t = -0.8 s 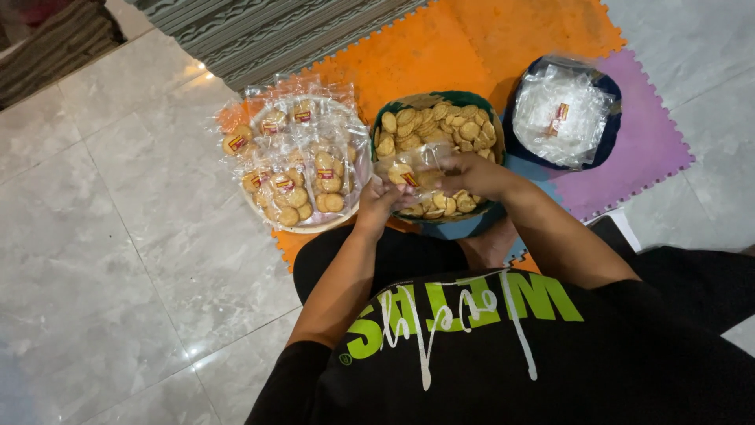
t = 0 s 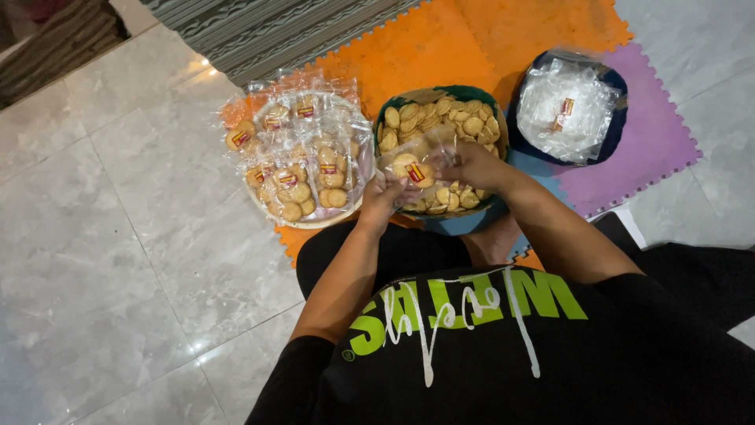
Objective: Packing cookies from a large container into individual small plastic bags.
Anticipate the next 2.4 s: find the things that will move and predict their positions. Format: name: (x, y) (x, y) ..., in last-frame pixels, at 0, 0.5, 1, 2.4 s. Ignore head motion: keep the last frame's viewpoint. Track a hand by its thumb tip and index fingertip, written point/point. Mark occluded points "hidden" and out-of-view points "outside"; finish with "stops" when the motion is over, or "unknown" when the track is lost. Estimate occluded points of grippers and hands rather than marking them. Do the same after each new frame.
clear labeled plastic bag with a few cookies: (416, 169) (425, 185) (435, 170) (385, 151)
left hand: (403, 179)/(398, 181) (377, 159)/(413, 168) (431, 185)/(430, 175) (350, 168)/(357, 169)
right hand: (438, 176)/(437, 159) (446, 176)/(444, 171) (442, 146)/(445, 139) (441, 119)/(443, 114)

